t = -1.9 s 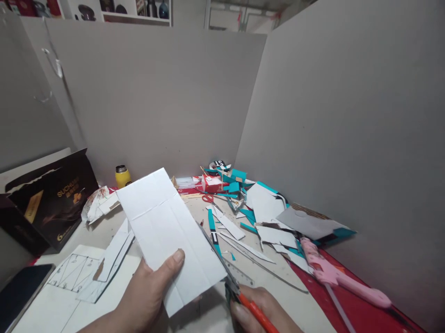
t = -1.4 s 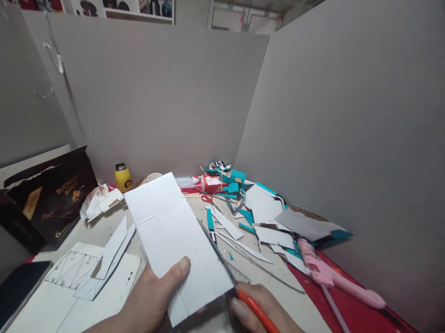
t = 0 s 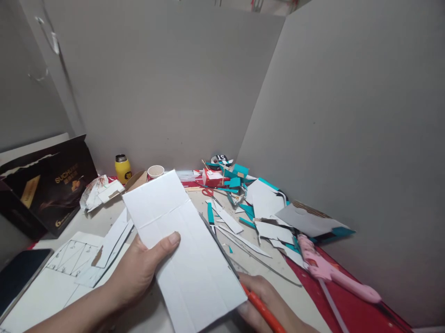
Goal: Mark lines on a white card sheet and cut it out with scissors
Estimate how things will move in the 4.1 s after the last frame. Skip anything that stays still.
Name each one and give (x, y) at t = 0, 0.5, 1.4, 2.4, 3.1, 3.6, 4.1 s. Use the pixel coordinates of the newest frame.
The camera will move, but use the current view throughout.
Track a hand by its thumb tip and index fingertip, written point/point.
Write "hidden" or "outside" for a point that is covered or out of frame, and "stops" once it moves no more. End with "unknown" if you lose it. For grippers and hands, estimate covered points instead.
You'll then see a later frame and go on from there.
white card sheet: (184, 250) (185, 251) (189, 257) (190, 256) (194, 260) (188, 258) (189, 259)
large scissors with orange and green handles: (243, 288) (248, 294) (243, 287) (249, 294) (250, 293) (237, 275) (239, 286)
left hand: (177, 231)/(170, 211) (177, 231)/(174, 213) (181, 235)/(175, 214) (180, 238)/(174, 216) (185, 243)/(181, 225) (181, 239)/(178, 220) (180, 236)/(175, 215)
right hand: (228, 294)/(229, 309) (228, 292)/(233, 311) (225, 294)/(229, 307) (229, 306)/(238, 312) (226, 301)/(226, 310) (230, 292)/(230, 305) (223, 297)/(223, 305)

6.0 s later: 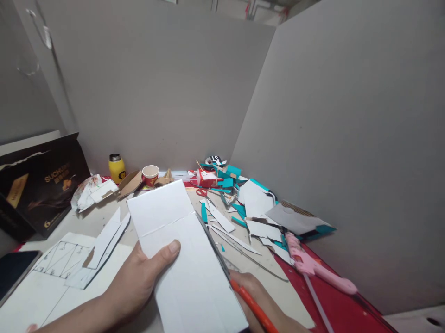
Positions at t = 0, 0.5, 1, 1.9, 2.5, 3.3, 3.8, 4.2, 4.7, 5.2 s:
white card sheet: (186, 260) (187, 261) (187, 261) (184, 262) (184, 265) (187, 266) stops
large scissors with orange and green handles: (232, 282) (239, 288) (241, 292) (237, 292) (231, 287) (240, 296) (241, 298) (240, 298) (242, 298) (244, 303)
left hand: (177, 238)/(169, 220) (177, 239)/(169, 221) (178, 240)/(171, 223) (172, 225)/(162, 208) (172, 225)/(164, 211) (173, 225)/(164, 212) (174, 231)/(165, 217) (175, 231)/(167, 218) (177, 235)/(169, 223) (179, 236)/(171, 223)
right hand: (211, 291)/(219, 303) (214, 291)/(214, 304) (220, 300)/(214, 302) (216, 303)/(223, 307) (220, 289)/(227, 307) (219, 307)/(221, 310) (215, 311)/(217, 312) (215, 316)/(216, 310) (216, 312)/(212, 307) (208, 317)/(209, 309)

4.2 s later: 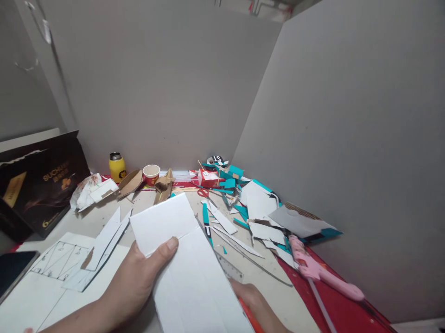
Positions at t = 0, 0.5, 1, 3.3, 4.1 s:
white card sheet: (189, 273) (190, 275) (188, 274) (195, 285) (192, 287)
large scissors with orange and green handles: (243, 304) (244, 304) (246, 309) (249, 311) hidden
left hand: (176, 235)/(167, 219) (178, 238)/(169, 224) (179, 239)/(171, 224) (185, 256)/(192, 247) (186, 257)/(182, 241)
right hand: (217, 323)/(217, 316) (218, 320)/(213, 312) (209, 323)/(209, 314) (214, 325)/(205, 311) unknown

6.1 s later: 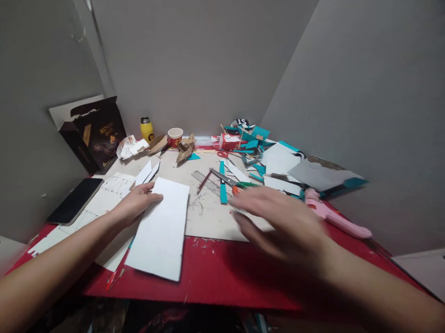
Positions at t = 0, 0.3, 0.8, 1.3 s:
white card sheet: (161, 227) (159, 230) (176, 220) (173, 216)
pencil: (204, 180) (210, 178) (220, 174) (210, 168)
left hand: (168, 197)/(168, 185) (160, 200)/(152, 185) (174, 196)/(178, 186) (169, 193)/(167, 178)
right hand: (210, 203)/(204, 195) (205, 185)/(197, 186) (224, 158)/(216, 159) (208, 177)/(210, 175)

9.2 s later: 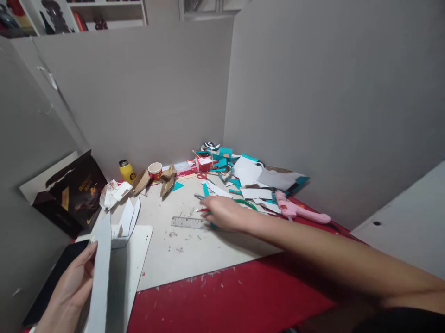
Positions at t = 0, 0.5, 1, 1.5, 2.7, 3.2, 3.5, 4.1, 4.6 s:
white card sheet: (100, 273) (125, 265) (150, 257) (175, 249) hidden hidden hidden (173, 251) (175, 250)
large scissors with orange and green handles: (233, 202) (223, 204) (236, 194) stops
pencil: (202, 210) (206, 215) (211, 219) (215, 224) (280, 234) (299, 231) (300, 262) (270, 240) (221, 231)
metal ruler: (191, 223) (191, 223) (191, 223) (191, 223) (191, 223) (191, 223) (191, 223) (191, 223) (207, 227)
right hand: (203, 220)/(200, 216) (231, 209)/(229, 202) (239, 195)/(237, 190) (221, 229)/(217, 222) (281, 238)/(291, 245) (292, 240)/(302, 245) (296, 271)/(304, 276) (265, 239)/(250, 224) (229, 226)/(222, 225)

